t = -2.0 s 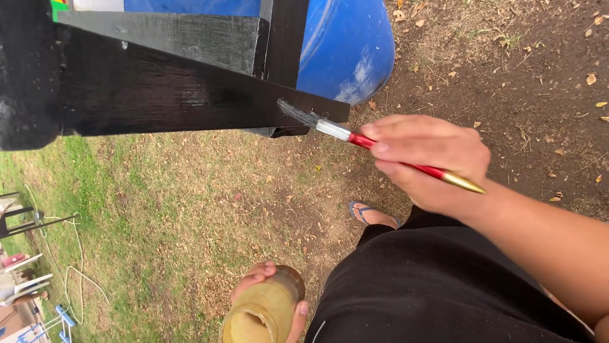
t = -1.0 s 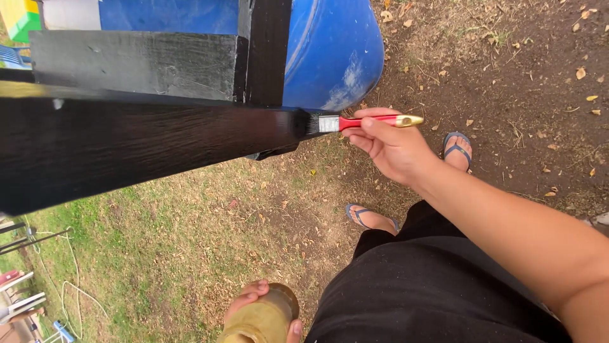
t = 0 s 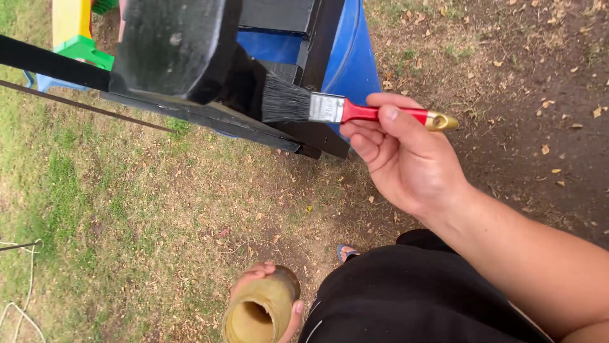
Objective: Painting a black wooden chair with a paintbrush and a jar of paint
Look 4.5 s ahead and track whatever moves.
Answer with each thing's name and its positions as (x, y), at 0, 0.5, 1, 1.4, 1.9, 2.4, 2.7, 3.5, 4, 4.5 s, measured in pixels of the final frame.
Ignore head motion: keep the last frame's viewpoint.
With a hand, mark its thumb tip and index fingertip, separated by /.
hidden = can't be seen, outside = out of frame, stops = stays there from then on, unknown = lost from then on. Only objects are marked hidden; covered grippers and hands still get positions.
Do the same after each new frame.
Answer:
red-handled paintbrush: (360, 111) (362, 148) (389, 85) (348, 121) (387, 155) (387, 106) (323, 82) (488, 58) (379, 32) outside
yellowish paint jar: (261, 307) (248, 312) (234, 319) (232, 318) (229, 323) (234, 328) (235, 326) (335, 258) (372, 233) (341, 211)
left hand: (297, 302)/(267, 273) (286, 304)/(249, 277) (272, 312)/(235, 284) (269, 313)/(231, 285) (266, 318)/(228, 292) (272, 322)/(231, 295) (273, 319)/(232, 293) (373, 270)/(334, 225) (412, 235)/(356, 195) (390, 202)/(324, 181)
right hand: (384, 112)/(370, 99) (369, 145)/(368, 141) (416, 87)/(411, 70) (365, 120)/(365, 102) (399, 148)/(387, 146) (406, 91)/(396, 92) (340, 65)/(328, 68) (521, 50)/(509, 41) (407, 56)/(395, 39) outside

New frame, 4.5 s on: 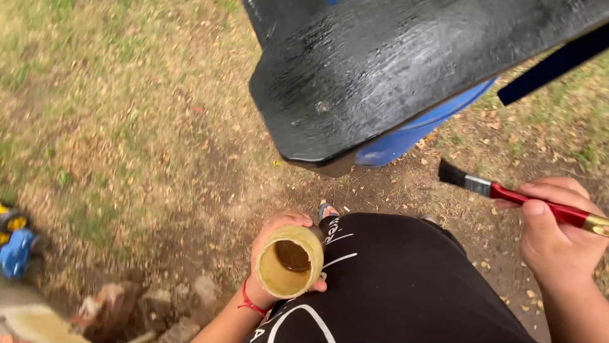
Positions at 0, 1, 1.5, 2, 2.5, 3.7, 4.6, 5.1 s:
red-handled paintbrush: (509, 195) (573, 158) outside outside (520, 316) (553, 198) (448, 95) (450, 88)
yellowish paint jar: (290, 260) (446, 289) (379, 313) (367, 327) (439, 283) (420, 245) (367, 290) (365, 303)
left hand: (323, 289)/(301, 226) (462, 273)/(421, 257) (372, 291)/(342, 294) (344, 305)/(331, 301) (414, 267)/(400, 259) (448, 243)/(403, 222) (401, 281)/(348, 266) (400, 292)/(348, 276)
right hand: (528, 197)/(526, 187) (607, 160)/(579, 147) outside/(505, 339) outside (559, 342)/(511, 316) (598, 169)/(572, 185) (470, 76)/(459, 89) (471, 67)/(453, 84)

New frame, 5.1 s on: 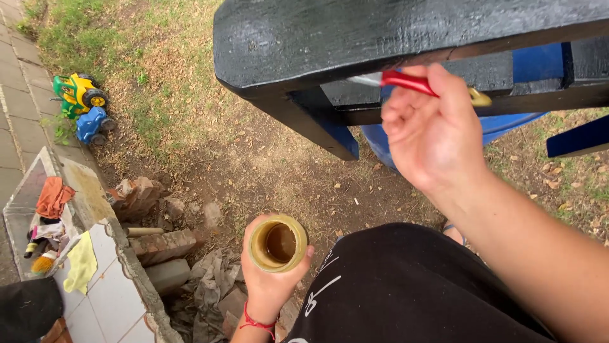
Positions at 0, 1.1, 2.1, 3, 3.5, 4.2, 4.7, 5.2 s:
red-handled paintbrush: (403, 81) (382, 93) (374, 123) (377, 119) (383, 143) (378, 142) (371, 123) (391, 98)
yellowish paint jar: (278, 243) (285, 256) (289, 256) (290, 264) (293, 268) (292, 262) stops
left hand: (311, 249)/(275, 217) (318, 263)/(283, 228) (321, 266)/(287, 229) (325, 271)/(292, 235) (326, 275)/(294, 237) (325, 271)/(293, 234) stops
right hand: (430, 68)/(405, 77) (432, 76)/(387, 80) (398, 109)/(389, 134) (398, 110)/(389, 132) (394, 140)/(391, 155) (394, 136)/(393, 162) (411, 111)/(381, 133) (433, 92)/(401, 112)

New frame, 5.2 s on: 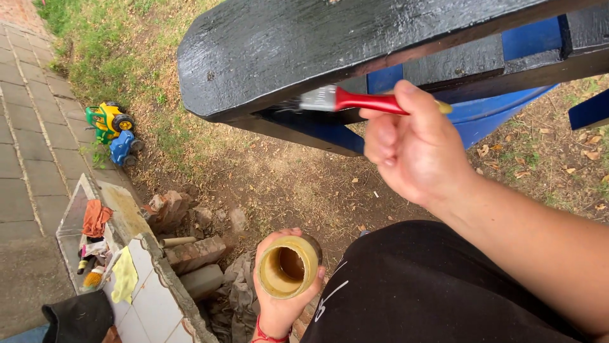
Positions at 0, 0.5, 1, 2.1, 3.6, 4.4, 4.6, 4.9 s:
red-handled paintbrush: (356, 100) (380, 84) (374, 135) (386, 139) (383, 149) stops
yellowish paint jar: (289, 265) (288, 271) (286, 269) (273, 276) (271, 282) (279, 276) (280, 279) (279, 284)
left hand: (322, 270)/(288, 235) (321, 275)/(287, 244) (319, 272)/(285, 241) (302, 278)/(267, 249) (305, 285)/(267, 257) (310, 279)/(276, 249) (311, 281)/(276, 252) (308, 287)/(274, 255)
right hand: (397, 89)/(368, 113) (427, 62)/(399, 98) (386, 124)/(390, 146) (402, 133)/(397, 147) (395, 144)/(392, 154) (395, 137)/(394, 146) (396, 137)/(394, 148) (393, 139)/(392, 154)

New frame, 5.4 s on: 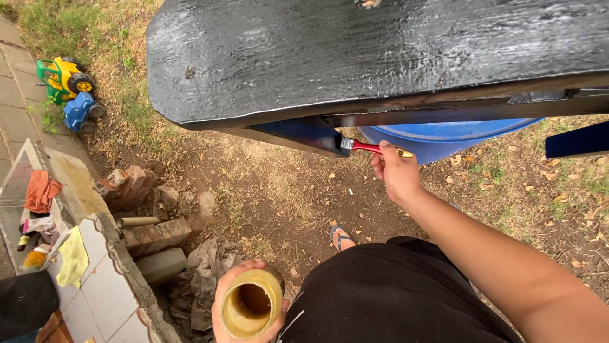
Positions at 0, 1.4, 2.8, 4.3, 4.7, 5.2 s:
red-handled paintbrush: (365, 147) (371, 153) (357, 110) (351, 126) (364, 150) (370, 158)
right hand: (383, 143)/(375, 157) (383, 147)/(379, 165) (406, 106)/(364, 124) (392, 114)/(372, 140) (386, 141)/(384, 166) (379, 154)/(382, 172)

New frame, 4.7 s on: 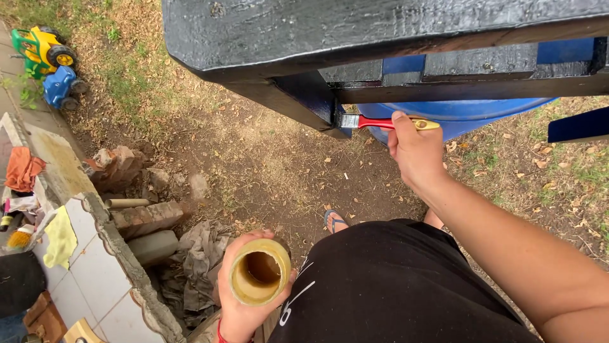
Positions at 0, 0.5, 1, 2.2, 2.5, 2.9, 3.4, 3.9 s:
red-handled paintbrush: (373, 123) (373, 135) (368, 127) (385, 129) (373, 129) (384, 109) (407, 156) (482, 222)
yellowish paint jar: (261, 271) (253, 282) (253, 283) (258, 267) (256, 265) (264, 256) (253, 257) (306, 247)
left hand: (294, 276)/(263, 239) (287, 288)/(252, 251) (286, 288)/(251, 250) (287, 278)/(254, 235) (288, 273)/(254, 232) (293, 263)/(263, 222) (282, 264)/(254, 227) (333, 271)/(321, 221)
right hand: (396, 114)/(393, 140) (383, 132)/(385, 150) (380, 125)/(376, 139) (399, 128)/(391, 140) (389, 129)/(383, 138) (423, 104)/(386, 117) (423, 155)/(415, 169) (475, 239)/(495, 236)

